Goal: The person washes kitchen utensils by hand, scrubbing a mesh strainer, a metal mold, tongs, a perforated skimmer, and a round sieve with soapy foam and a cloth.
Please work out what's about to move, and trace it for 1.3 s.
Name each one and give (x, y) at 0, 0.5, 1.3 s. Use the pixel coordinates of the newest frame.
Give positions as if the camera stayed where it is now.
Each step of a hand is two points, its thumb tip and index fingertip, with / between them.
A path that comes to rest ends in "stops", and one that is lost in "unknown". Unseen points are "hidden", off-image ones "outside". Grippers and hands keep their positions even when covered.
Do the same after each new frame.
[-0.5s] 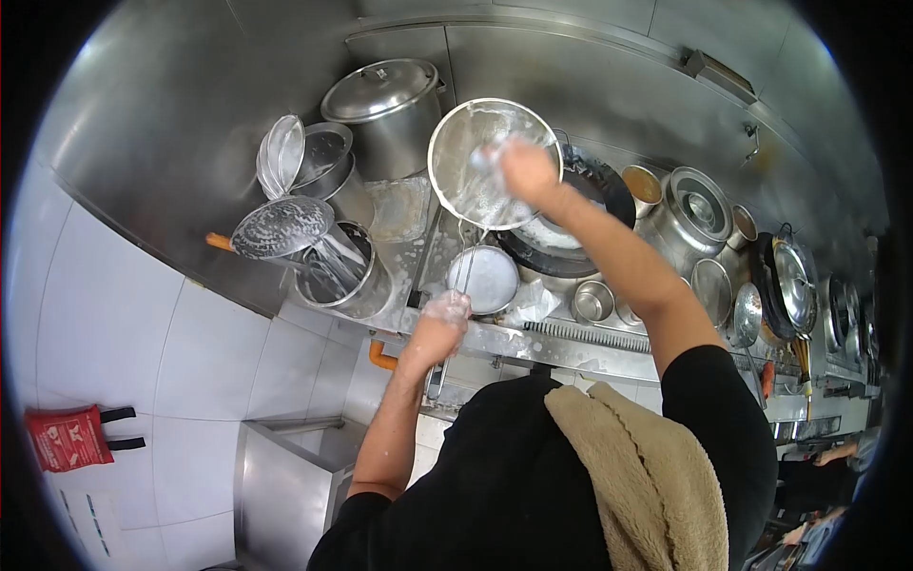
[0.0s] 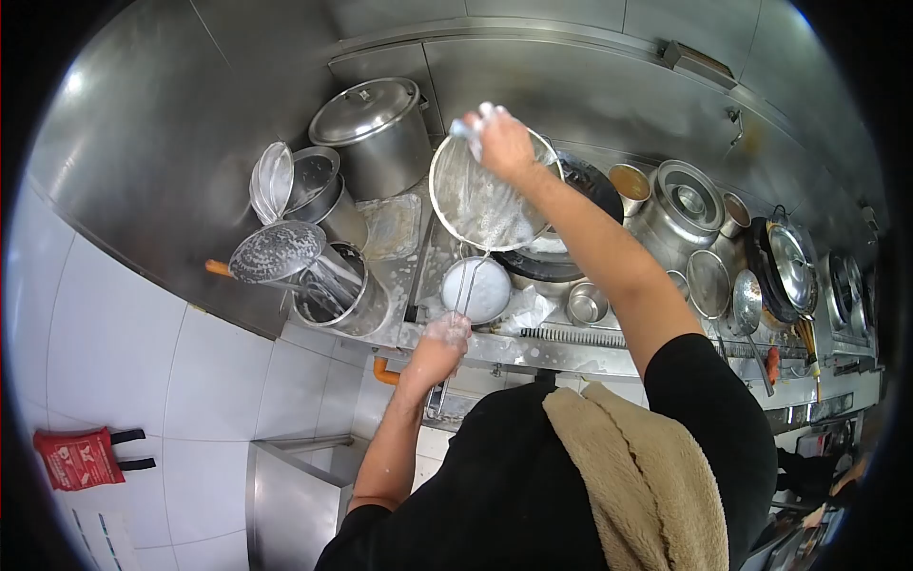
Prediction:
round mesh strainer with long handle: (494, 190) (469, 179) (467, 193)
soapy blue cloth: (466, 133) (490, 135) (504, 188)
right hand: (470, 142)/(468, 133) (497, 150)/(489, 138) (504, 201)/(506, 194)

